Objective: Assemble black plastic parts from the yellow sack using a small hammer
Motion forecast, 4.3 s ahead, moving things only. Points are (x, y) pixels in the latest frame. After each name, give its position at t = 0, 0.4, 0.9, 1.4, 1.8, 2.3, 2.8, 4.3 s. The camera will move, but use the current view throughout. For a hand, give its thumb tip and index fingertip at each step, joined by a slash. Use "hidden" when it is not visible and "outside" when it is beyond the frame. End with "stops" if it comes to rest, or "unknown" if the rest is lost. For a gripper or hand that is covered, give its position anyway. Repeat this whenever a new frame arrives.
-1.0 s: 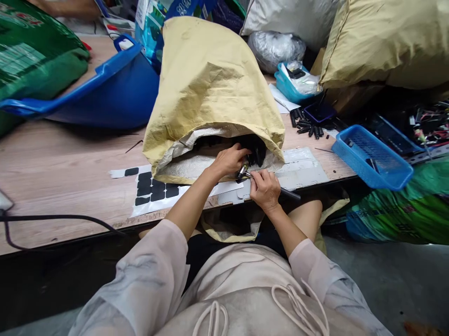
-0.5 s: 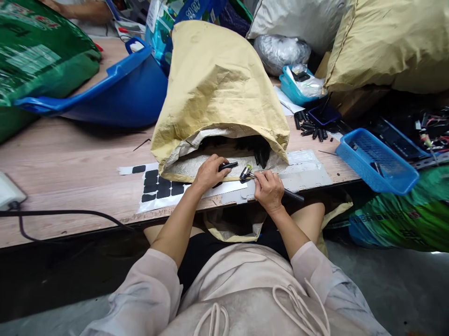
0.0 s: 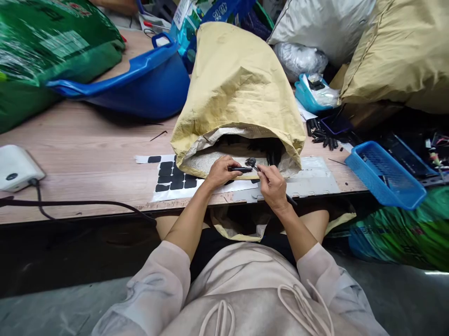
slim black plastic part: (241, 169) (239, 168) (242, 169) (240, 166) (257, 226) hidden hidden hidden
left hand: (241, 172)/(241, 168) (241, 173)/(241, 170) (241, 171)/(240, 168) (238, 166)/(238, 166) (254, 227)/(255, 225) (240, 212)/(242, 213) unknown
right hand: (261, 171)/(256, 164) (253, 171)/(247, 165) (264, 172)/(259, 165) (266, 178)/(263, 172) stops

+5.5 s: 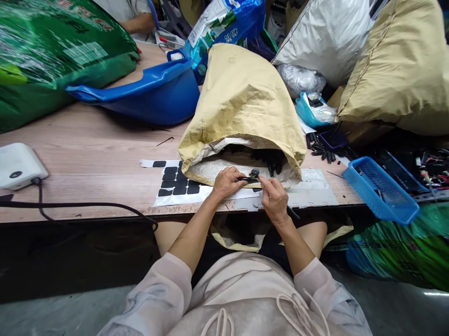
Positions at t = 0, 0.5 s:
small hammer with black handle: (259, 178) (270, 182)
right hand: (265, 185)/(257, 176) (275, 187)/(269, 179)

